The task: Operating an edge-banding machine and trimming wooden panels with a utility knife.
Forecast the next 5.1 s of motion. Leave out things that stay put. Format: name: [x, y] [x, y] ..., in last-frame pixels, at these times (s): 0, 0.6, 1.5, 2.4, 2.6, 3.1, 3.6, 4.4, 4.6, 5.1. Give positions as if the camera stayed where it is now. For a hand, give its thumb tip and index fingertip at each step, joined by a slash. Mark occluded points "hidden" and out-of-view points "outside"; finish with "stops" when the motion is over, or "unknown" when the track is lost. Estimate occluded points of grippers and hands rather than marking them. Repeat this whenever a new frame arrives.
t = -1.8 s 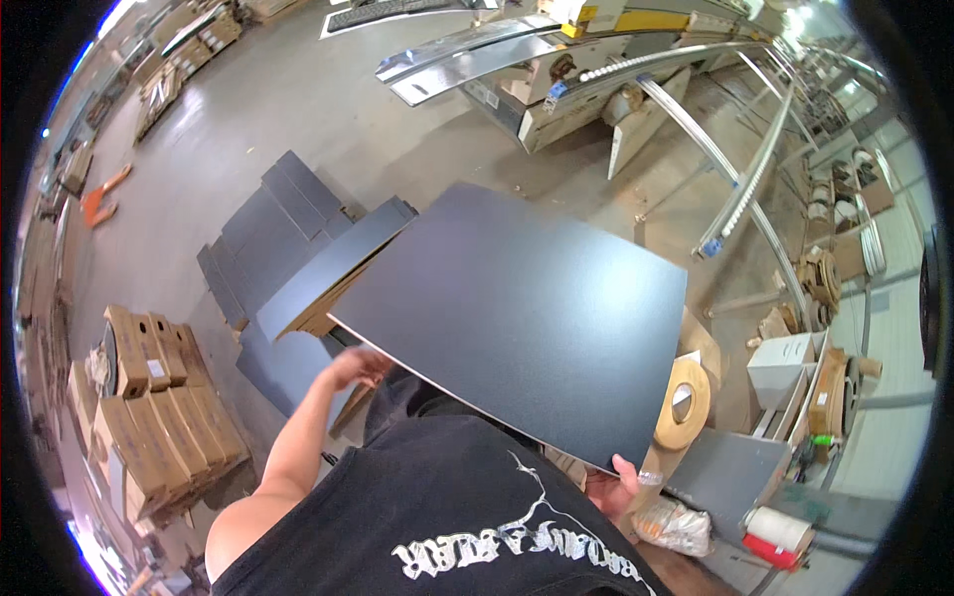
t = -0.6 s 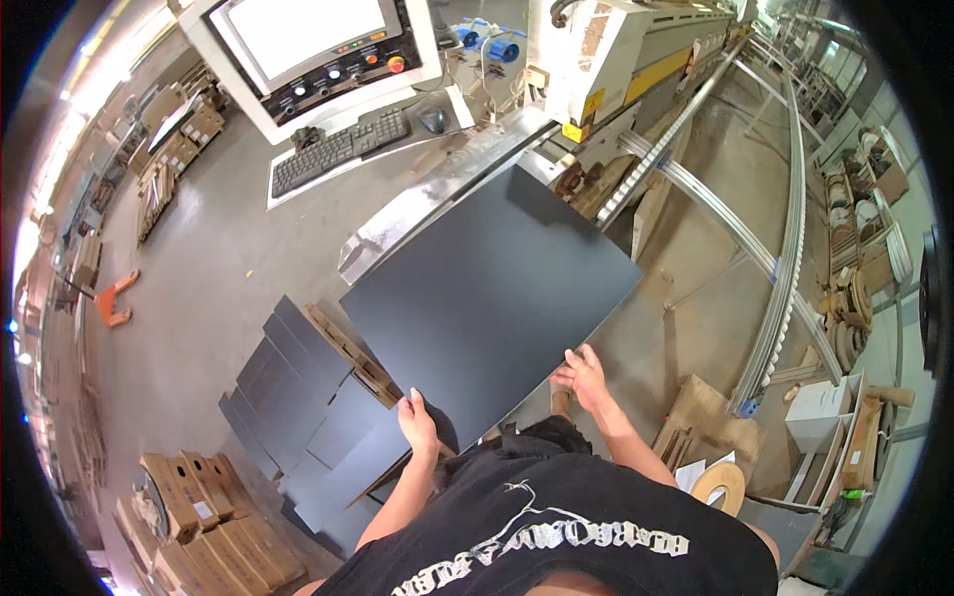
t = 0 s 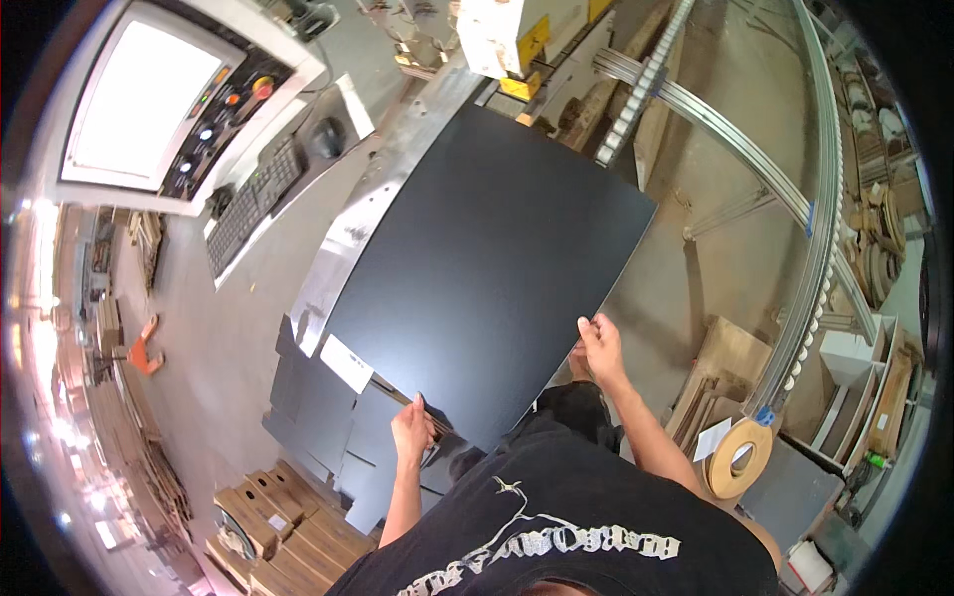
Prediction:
dark grey laminated panel: [484, 268] [564, 164] [645, 96] [707, 156] [707, 156] hidden hidden hidden hidden hidden
dark grey laminated panel: [373, 508] [373, 508] [373, 508] [373, 508] [373, 508] [373, 508] [382, 518] outside outside outside
left hand: [418, 396]/[429, 420] [482, 289]/[494, 321] [569, 182]/[575, 210] [544, 583]/[546, 580] [536, 572]/[542, 570] [431, 556]/[441, 558] [375, 536]/[387, 535] outside outside outside
right hand: [582, 320]/[587, 334] [644, 209]/[644, 222] [693, 125]/[678, 130] [501, 450]/[504, 448] [464, 490]/[469, 486] [440, 485]/[441, 477] [432, 503]/[431, 496] outside outside outside

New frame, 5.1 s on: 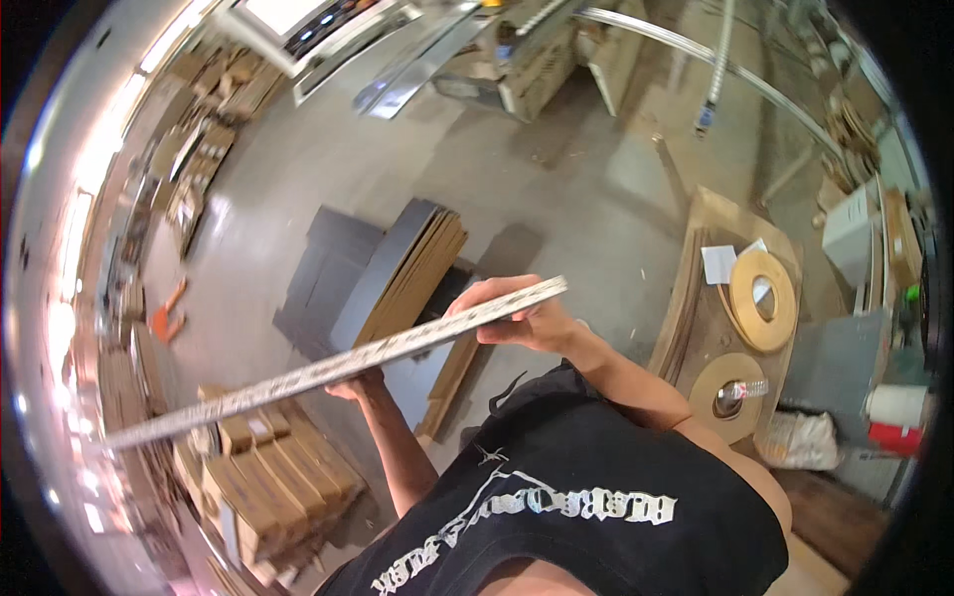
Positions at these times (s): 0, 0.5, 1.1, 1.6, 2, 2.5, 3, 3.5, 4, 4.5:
dark grey laminated panel: [365, 362] [439, 234] [446, 139] [538, 138] [548, 142] [533, 96] [547, 93] [548, 96] [557, 46] [563, 57]
left hand: [319, 369]/[325, 349] [412, 251]/[415, 250] [460, 155]/[468, 143] [449, 246]/[448, 235] [447, 190]/[439, 195] [460, 79]/[445, 91] [458, 97]/[459, 101] [470, 85]/[474, 90] [414, 198]/[426, 202] [404, 190]/[420, 192]
right hand: [473, 336]/[465, 308] [617, 123]/[596, 124] [618, 16]/[595, 22] [637, 6]/[634, 15] outside outside outside outside outside outside

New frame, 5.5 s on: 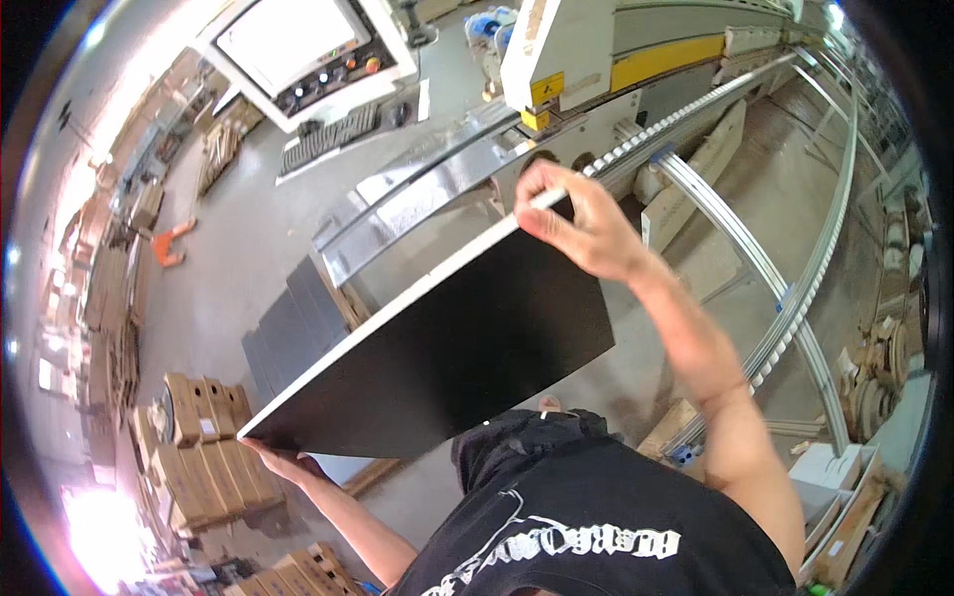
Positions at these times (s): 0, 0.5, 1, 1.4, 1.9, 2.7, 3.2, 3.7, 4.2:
dark grey laminated panel: [455, 343] [407, 227] [469, 353] [489, 368] [420, 438] [394, 289] [410, 284] [408, 266] [422, 263]
left hand: [243, 440]/[257, 418] [303, 257]/[322, 236] [436, 274]/[446, 258] [455, 311]/[483, 308] [442, 286]/[488, 281] [328, 349]/[339, 344] [346, 339]/[370, 338] [347, 332]/[356, 339] [346, 322]/[347, 344]
right hand: [523, 218]/[528, 210] [91, 287]/[126, 247] [578, 509]/[528, 454] [662, 479]/[601, 442] [350, 429]/[312, 365] [358, 404]/[329, 391] [441, 343]/[452, 319] [474, 318]/[482, 332] [471, 307]/[495, 306]

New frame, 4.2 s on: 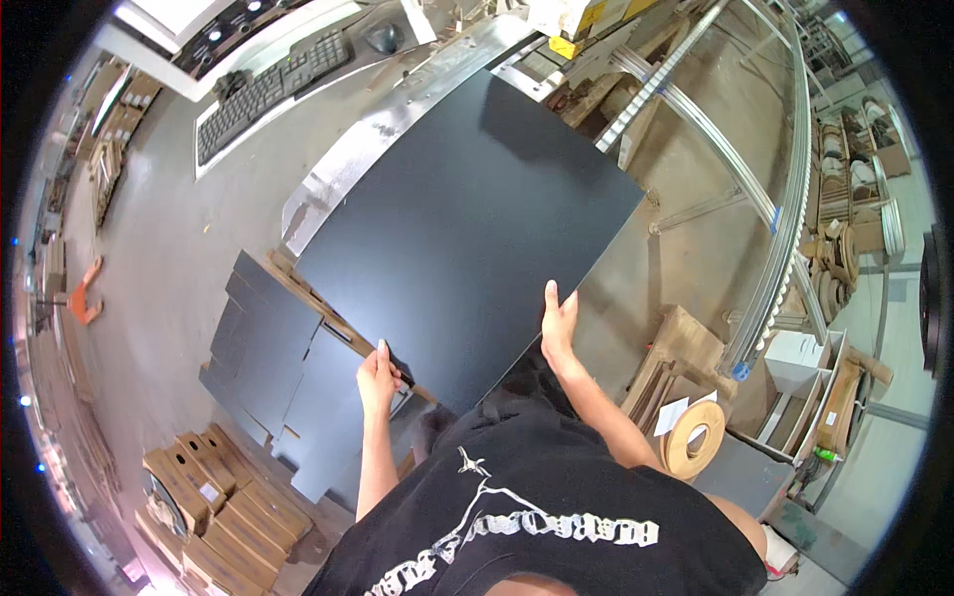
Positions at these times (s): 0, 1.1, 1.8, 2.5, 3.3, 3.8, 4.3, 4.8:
dark grey laminated panel: [470, 238] [501, 195] [538, 159] [517, 184] [361, 195] [284, 68] [307, 69] [262, 111]
left hand: [383, 343]/[393, 368] [416, 303]/[427, 333] [457, 256]/[467, 284] [434, 269]/[428, 297] [221, 357]/[217, 342] [91, 294]/[99, 277] [177, 161]/[203, 189] [137, 331]/[135, 320]
right hand: [553, 283]/[567, 272] [592, 242]/[603, 243] [625, 203]/[628, 207] [599, 232]/[600, 229] [542, 75]/[515, 78] outside outside [433, 12]/[420, 23]

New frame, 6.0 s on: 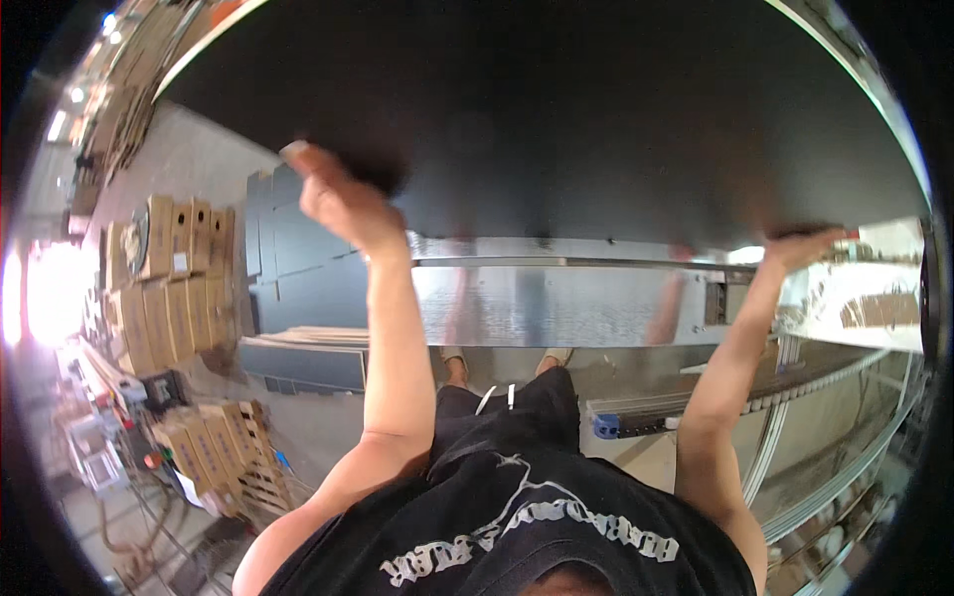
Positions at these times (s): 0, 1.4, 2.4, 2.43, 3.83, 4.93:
dark grey laminated panel: [544, 119] [378, 506] [492, 432] [490, 426] [556, 427] [724, 396]
left hand: [287, 174]/[313, 150] [196, 378]/[207, 356] [380, 388]/[390, 379] [382, 389]/[391, 386] [420, 376]/[405, 391] [607, 376]/[583, 397]
right hand: [799, 216]/[830, 209] [685, 458]/[642, 458] [510, 485]/[514, 467] [513, 481]/[518, 464] [547, 456]/[559, 451] [695, 442]/[693, 436]

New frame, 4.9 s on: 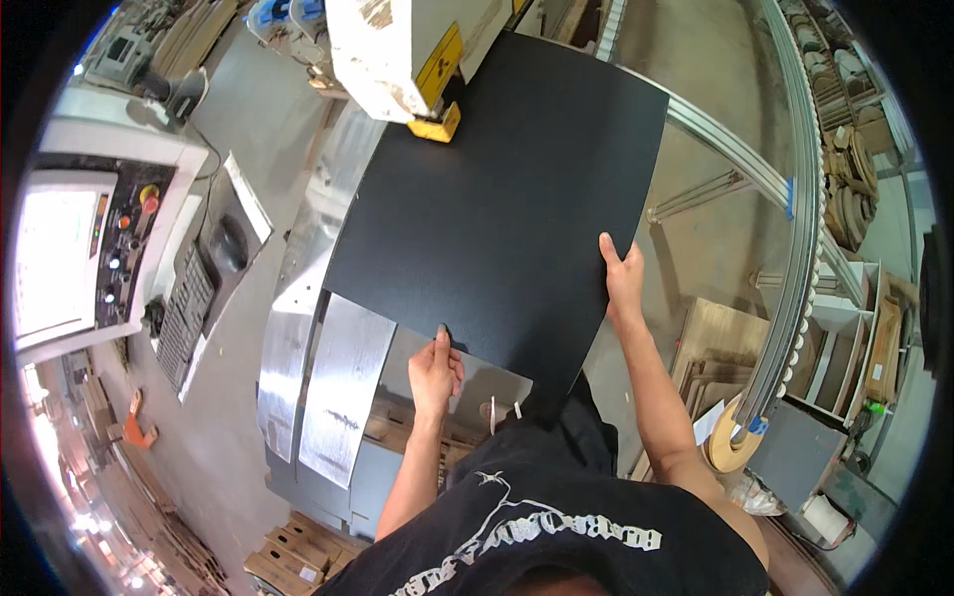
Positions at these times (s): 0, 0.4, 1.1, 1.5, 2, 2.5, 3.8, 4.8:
dark grey laminated panel: [499, 209] [546, 137] [560, 47] [560, 47] [560, 47] hidden hidden hidden
red and black utility knife: hidden hidden hidden hidden hidden hidden [437, 508] [348, 348]
left hand: [443, 330]/[459, 360] [482, 244]/[493, 276] [495, 472]/[498, 467] [464, 443]/[467, 436] [478, 447]/[481, 433] [470, 418]/[463, 401] [418, 504]/[397, 477] [349, 324]/[347, 328]
right hand: [607, 237]/[606, 232] [627, 160]/[627, 162] [663, 222]/[654, 231] [607, 343]/[608, 343] [580, 370]/[590, 366] [567, 388]/[574, 380] [455, 526]/[446, 505] [358, 379]/[367, 337]

